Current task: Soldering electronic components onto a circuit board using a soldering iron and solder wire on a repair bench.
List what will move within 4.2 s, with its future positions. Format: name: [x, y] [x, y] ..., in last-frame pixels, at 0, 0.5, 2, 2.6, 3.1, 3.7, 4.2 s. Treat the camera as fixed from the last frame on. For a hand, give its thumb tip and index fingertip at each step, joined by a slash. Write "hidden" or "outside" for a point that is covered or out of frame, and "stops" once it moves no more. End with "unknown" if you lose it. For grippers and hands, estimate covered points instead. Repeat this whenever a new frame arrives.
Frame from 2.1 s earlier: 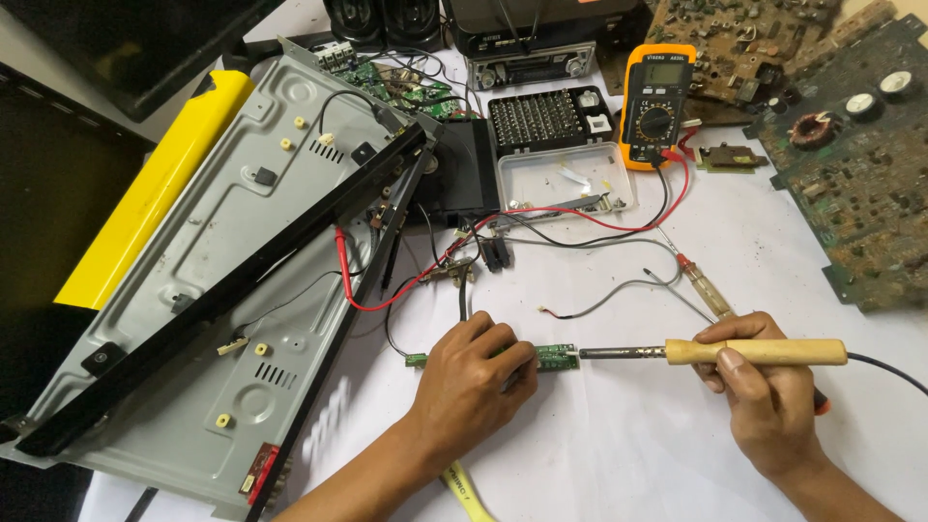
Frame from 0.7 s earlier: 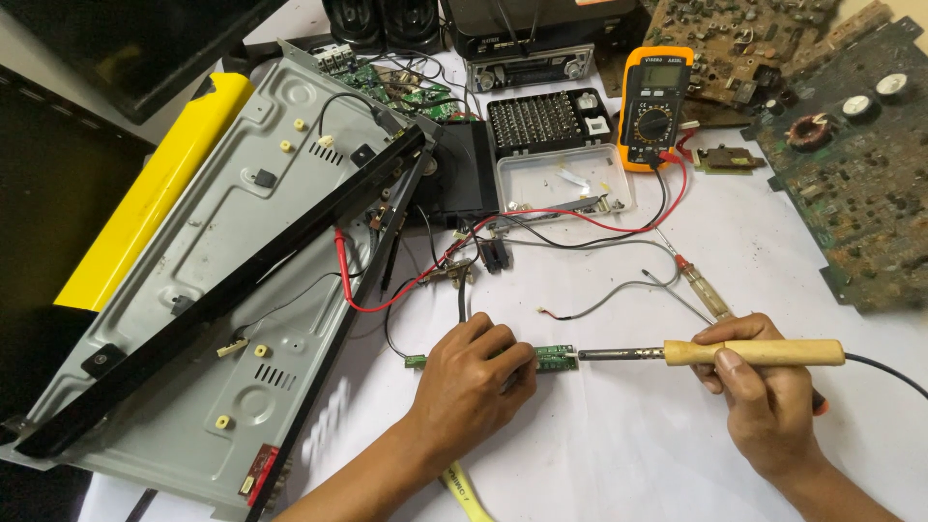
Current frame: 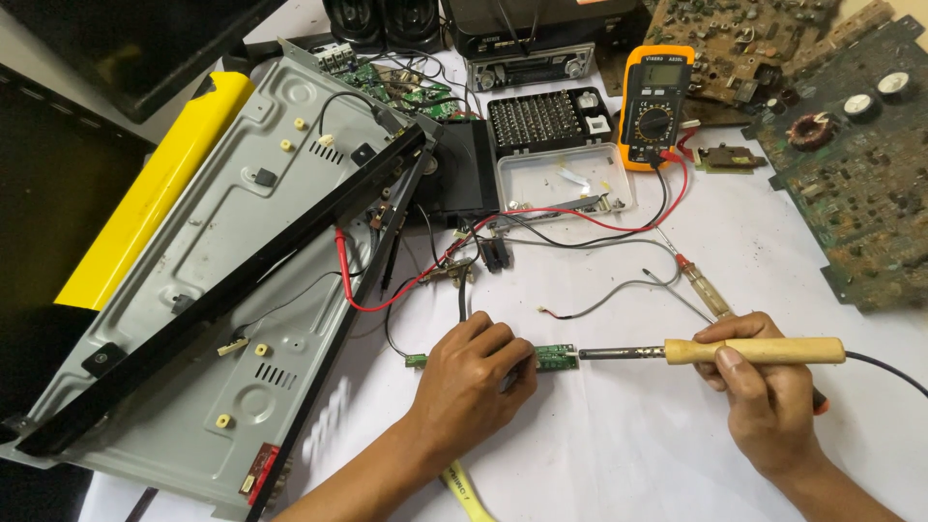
soldering iron with wooden handle: [709, 351] [710, 351] [705, 321] [709, 337] [706, 341] stops
right hand: [725, 350]/[704, 345] [727, 349]/[705, 343] [741, 307]/[733, 324] [732, 317]/[732, 342] [726, 323]/[727, 340] [722, 326]/[720, 342] [721, 327]/[719, 342]

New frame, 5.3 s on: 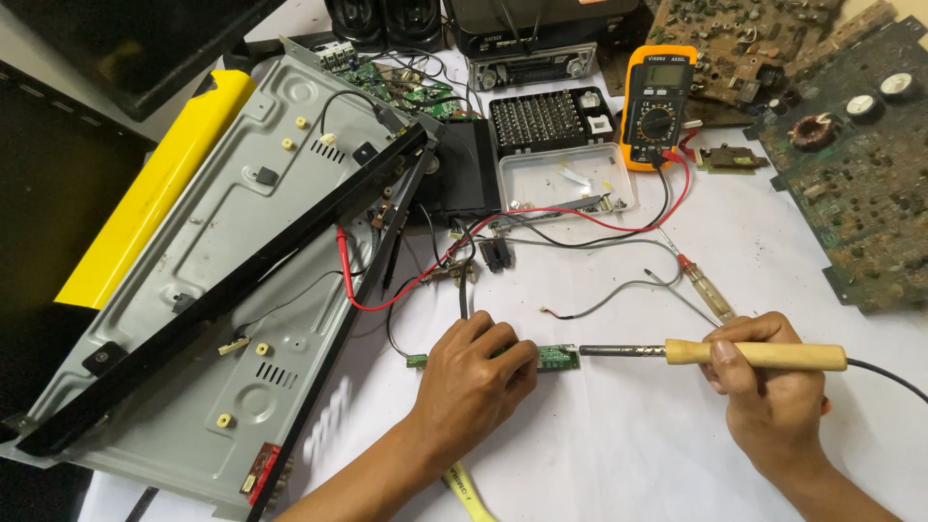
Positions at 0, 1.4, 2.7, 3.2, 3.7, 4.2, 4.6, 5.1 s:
soldering iron with wooden handle: [708, 352] [705, 378] [710, 369] [709, 369] [710, 365] [709, 358] [707, 348] [704, 339]
right hand: [723, 343]/[726, 346] [715, 372]/[730, 371] [722, 357]/[739, 361] [724, 354]/[738, 360] [722, 353]/[737, 358] [725, 345]/[739, 354] [725, 331]/[731, 346] [721, 319]/[728, 343]

